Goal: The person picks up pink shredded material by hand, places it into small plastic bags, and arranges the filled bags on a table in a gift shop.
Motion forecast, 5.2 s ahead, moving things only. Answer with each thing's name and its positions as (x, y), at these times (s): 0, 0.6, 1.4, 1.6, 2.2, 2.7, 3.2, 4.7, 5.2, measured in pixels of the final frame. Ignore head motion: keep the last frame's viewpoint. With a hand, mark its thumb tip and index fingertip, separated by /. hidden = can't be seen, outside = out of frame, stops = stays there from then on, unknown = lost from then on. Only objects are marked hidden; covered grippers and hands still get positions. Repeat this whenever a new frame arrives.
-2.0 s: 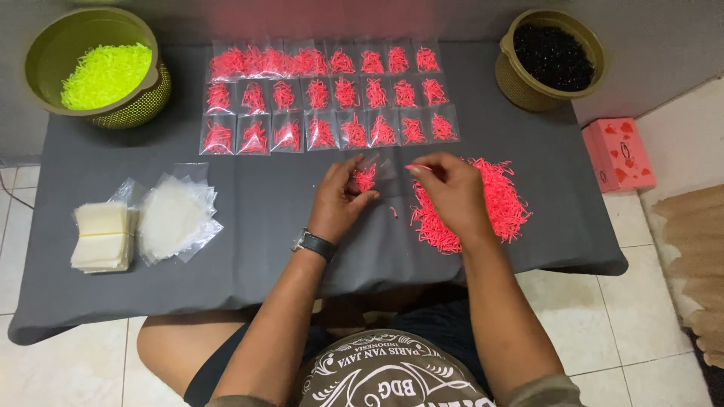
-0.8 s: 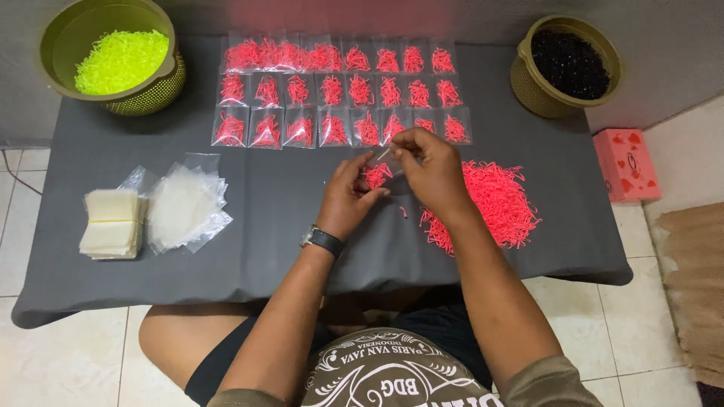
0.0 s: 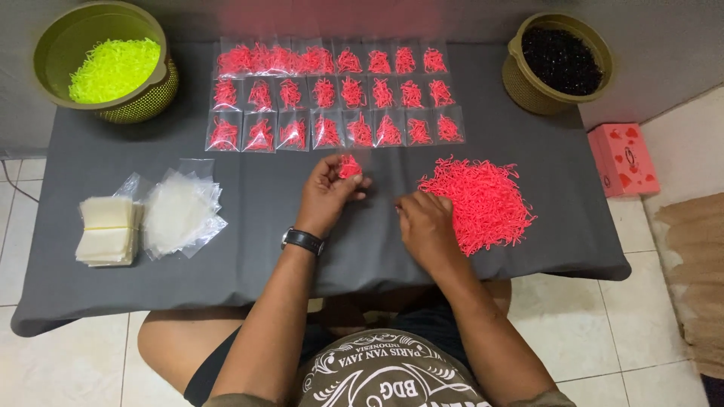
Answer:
small clear plastic bag of pink shreds: (351, 168) (360, 168) (367, 176) (368, 176) (356, 170) (367, 179) (365, 177) (374, 111) (345, 58)
left hand: (361, 179)/(349, 160) (363, 178)/(356, 167) (371, 192)/(366, 171) (371, 193)/(366, 171) (366, 182)/(358, 169) (376, 196)/(370, 175) (373, 193)/(366, 170) (361, 183)/(341, 149) (366, 187)/(365, 160)
right hand: (402, 215)/(398, 208) (442, 201)/(438, 193) (378, 163)/(376, 155) (384, 161)/(374, 153) (425, 205)/(420, 194) (410, 171)/(411, 162) (385, 160)/(377, 152) (386, 127)/(387, 125) (361, 69)/(360, 69)

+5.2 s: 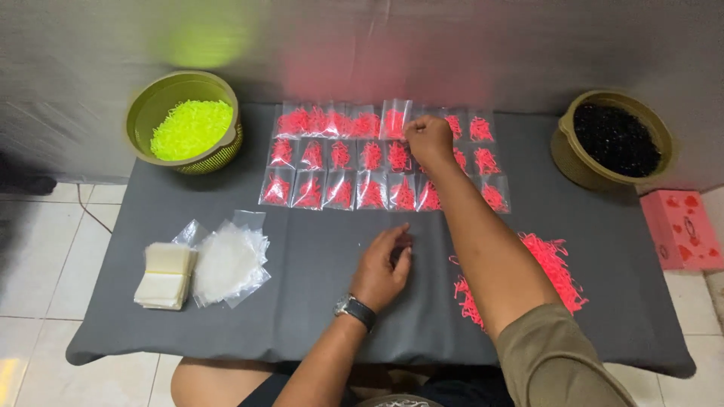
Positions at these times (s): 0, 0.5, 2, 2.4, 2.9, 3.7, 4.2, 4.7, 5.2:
small clear plastic bag: hidden hidden hidden hidden (231, 258) (406, 299) (412, 279) (430, 280) (422, 258)
left hand: (408, 251)/(409, 224) (406, 248)/(409, 223) (352, 280)/(353, 260) (251, 277)/(240, 262) (218, 272)/(219, 265) (402, 287)/(405, 292) (405, 289)/(401, 256) (428, 303)/(430, 255) (422, 276)/(417, 238)
right hand: (409, 131)/(408, 130) (399, 141)/(400, 135) (466, 276)/(472, 260) (452, 275)/(462, 258) (454, 266)/(464, 253) (414, 290)/(414, 280) (428, 286)/(422, 277) (440, 282)/(425, 269) (487, 285)/(492, 275)

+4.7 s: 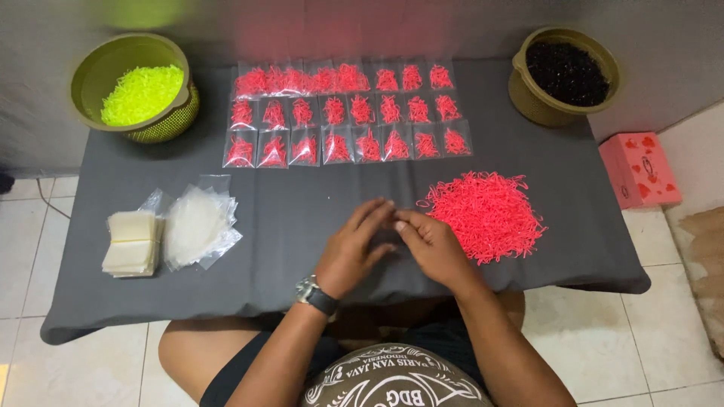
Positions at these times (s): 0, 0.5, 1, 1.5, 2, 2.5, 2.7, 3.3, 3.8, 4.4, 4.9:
small clear plastic bag: (390, 223) (383, 206) (386, 207) (382, 206) (379, 207) (370, 199) (372, 201) stops
left hand: (391, 245)/(388, 198) (386, 223)/(377, 187) (388, 224)/(379, 190) (392, 225)/(382, 188) (390, 223)/(377, 186) (380, 210)/(366, 177) (381, 214)/(367, 181) (387, 219)/(375, 181) stops
right hand: (399, 223)/(386, 214) (447, 226)/(452, 215) (417, 203)/(418, 199) (396, 200)/(396, 190) (396, 194)/(390, 188) (424, 224)/(423, 217) (444, 218)/(443, 206) (396, 191)/(393, 186) (388, 194)/(386, 185) (428, 191)/(422, 181) (464, 212)/(463, 206)

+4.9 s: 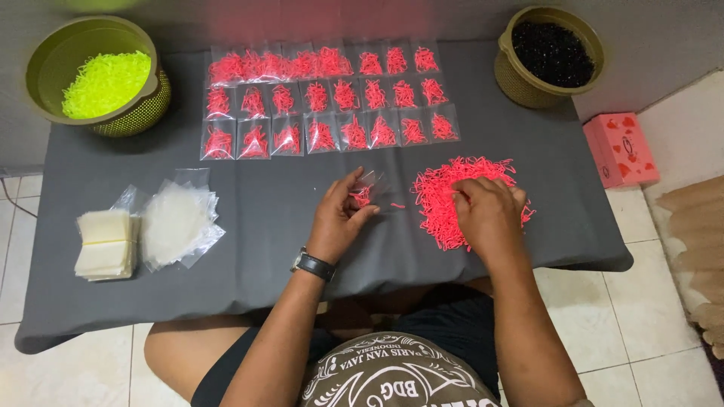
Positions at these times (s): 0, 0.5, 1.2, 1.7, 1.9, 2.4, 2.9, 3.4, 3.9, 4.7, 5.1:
left hand: (374, 209)/(358, 169) (377, 211)/(362, 169) (378, 210)/(364, 169) (377, 210)/(363, 168) (372, 208)/(361, 167) (372, 208)/(358, 167) (373, 208)/(363, 169) (375, 204)/(371, 189) stops
right hand: (455, 198)/(454, 192) (393, 179)/(392, 178) (389, 186)/(387, 186) (379, 183)/(375, 185) (379, 185)/(378, 183) (381, 180)/(377, 181) (368, 197)/(365, 191) (383, 191)/(377, 189) (444, 207)/(446, 196) (382, 191)/(379, 186) (379, 192)/(375, 189)

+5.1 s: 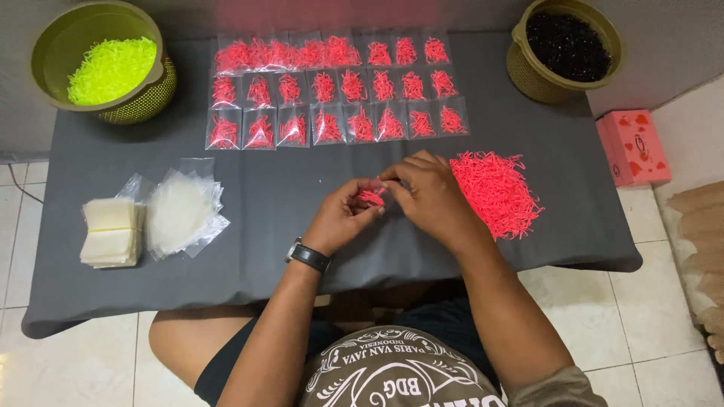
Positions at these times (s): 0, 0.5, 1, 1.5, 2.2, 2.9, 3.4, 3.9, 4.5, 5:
right hand: (387, 186)/(383, 183) (431, 188)/(431, 175) (439, 207)/(438, 192) (452, 195)/(448, 185) (390, 172)/(391, 161) (451, 200)/(450, 193) (415, 174)/(416, 167) (396, 177)/(391, 176) (457, 194)/(452, 185) (400, 182)/(393, 178)

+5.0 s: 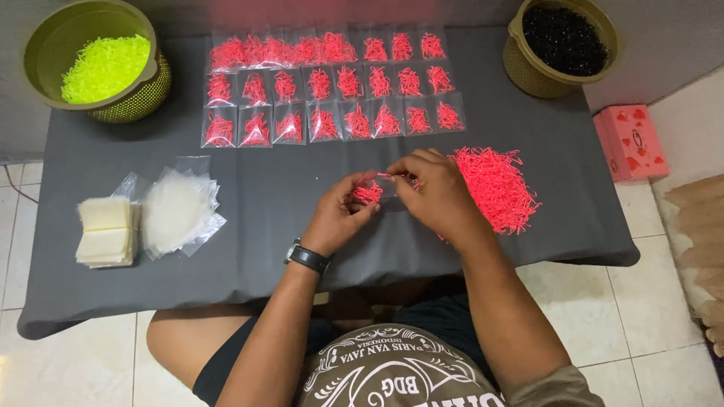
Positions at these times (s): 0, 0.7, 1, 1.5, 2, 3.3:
small clear plastic bag: (369, 192) (370, 191) (371, 190) (366, 192) (332, 169) (362, 168)
left hand: (378, 209)/(372, 172) (378, 208)/(372, 172) (378, 208)/(372, 172) (378, 208)/(372, 174) (337, 175)/(339, 176) (369, 183)/(368, 159)
right hand: (397, 179)/(390, 175) (390, 178)/(385, 173) (389, 180)/(385, 174) (393, 173)/(380, 164) (370, 194)/(361, 181) (404, 189)/(400, 178)

